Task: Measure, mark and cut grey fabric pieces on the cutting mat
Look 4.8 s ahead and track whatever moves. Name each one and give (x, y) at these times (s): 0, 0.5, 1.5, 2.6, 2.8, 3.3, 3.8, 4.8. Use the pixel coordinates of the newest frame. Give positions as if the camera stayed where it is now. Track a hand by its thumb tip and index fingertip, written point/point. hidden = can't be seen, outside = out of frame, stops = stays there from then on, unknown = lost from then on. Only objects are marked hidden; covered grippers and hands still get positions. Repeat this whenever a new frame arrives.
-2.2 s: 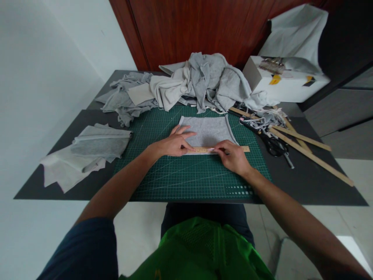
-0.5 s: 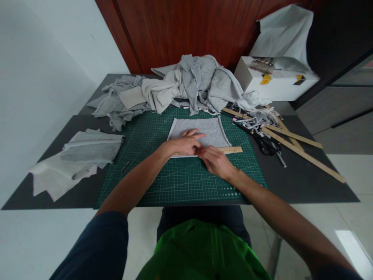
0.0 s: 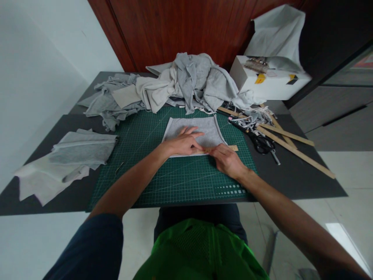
wooden ruler: (200, 151) (200, 151) (203, 151) (201, 152) (201, 151) (199, 151) (198, 151) (190, 154)
pink tailor's chalk: hidden hidden hidden hidden (234, 150) (234, 141) (236, 142) (238, 144)
grey rectangular fabric piece: (195, 134) (195, 134) (195, 134) (195, 134) (195, 134) (195, 134) (193, 133) (187, 136)
left hand: (197, 151)/(203, 153) (197, 151)/(206, 152) (200, 149)/(206, 153) (201, 151)/(215, 151) (201, 151)/(215, 151) (203, 151)/(214, 152) (201, 152)/(215, 151) (193, 155)/(207, 155)
right hand: (216, 157)/(205, 158) (218, 157)/(207, 158) (238, 149)/(232, 150) (231, 153)/(223, 155) (236, 148)/(232, 150) (236, 139)/(237, 142) (232, 140)/(226, 139) (233, 142)/(229, 141)

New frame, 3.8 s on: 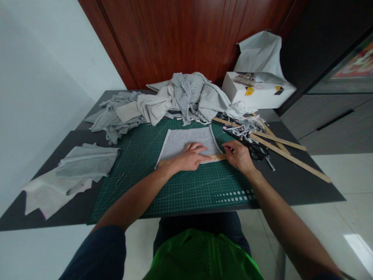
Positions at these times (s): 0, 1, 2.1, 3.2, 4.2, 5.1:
wooden ruler: (195, 160) (188, 163) (186, 165) (196, 172) (203, 158) (204, 158)
left hand: (198, 161)/(211, 160) (191, 164)/(204, 164) (191, 167)/(203, 167) (203, 178)/(209, 174) (197, 159)/(207, 159) (199, 157)/(199, 147)
right hand: (226, 148)/(222, 147) (228, 150)/(224, 149) (214, 154)/(212, 156) stops

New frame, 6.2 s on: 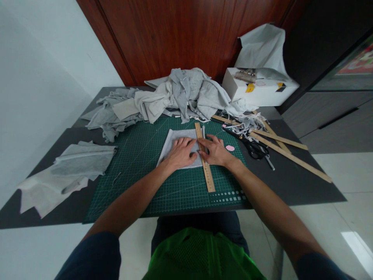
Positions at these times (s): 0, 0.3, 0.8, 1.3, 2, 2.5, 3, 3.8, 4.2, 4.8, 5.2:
left hand: (196, 154)/(198, 143) (195, 154)/(197, 144) (195, 154)/(197, 143) (195, 154)/(197, 143) (201, 146)/(204, 142) (201, 150)/(205, 140) (203, 150)/(207, 140) (203, 150)/(206, 140) (204, 149)/(207, 140) (203, 150)/(208, 139) (202, 150)/(209, 142)
right hand: (201, 153)/(197, 141) (204, 152)/(200, 142) (208, 153)/(201, 142) (208, 154)/(200, 144) (207, 154)/(199, 144) (208, 153)/(202, 142) (212, 151)/(207, 140) (210, 148)/(205, 140) (209, 150)/(207, 141) (213, 150)/(207, 142) (213, 150)/(208, 142)

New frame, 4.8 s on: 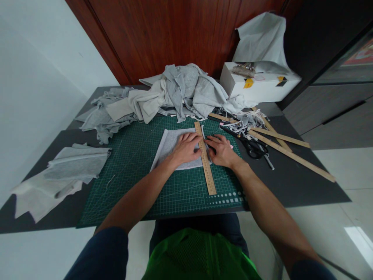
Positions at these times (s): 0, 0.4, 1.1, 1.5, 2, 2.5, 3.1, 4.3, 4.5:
left hand: (200, 150)/(204, 139) (199, 150)/(206, 141) (192, 149)/(201, 144) (199, 154)/(205, 142) (205, 154)/(206, 141) stops

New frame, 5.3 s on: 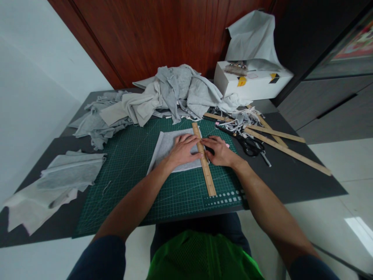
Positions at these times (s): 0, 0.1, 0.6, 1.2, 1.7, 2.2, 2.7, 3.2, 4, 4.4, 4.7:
pink tailor's chalk: (227, 145) (227, 145) (227, 145) (227, 145) (227, 145) (227, 145) (218, 141) (212, 143) (202, 145) (204, 144) (203, 142)
right hand: (206, 152)/(198, 142) (206, 152)/(199, 142) (206, 152)/(199, 142) (206, 152)/(199, 143) (206, 152)/(199, 143) (227, 143)/(227, 140) (216, 140)/(220, 142) unknown

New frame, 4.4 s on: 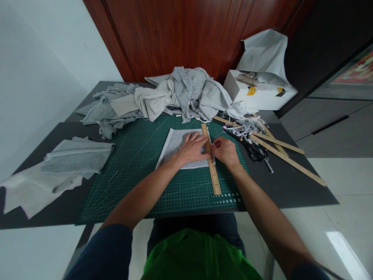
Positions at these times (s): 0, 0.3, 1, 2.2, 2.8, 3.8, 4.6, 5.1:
pink tailor's chalk: (213, 145) (212, 142) (211, 136) hidden (209, 130) (209, 129) (209, 129) (210, 133)
right hand: (213, 145)/(212, 145) (213, 143)/(211, 143) (211, 136)/(210, 136) unknown

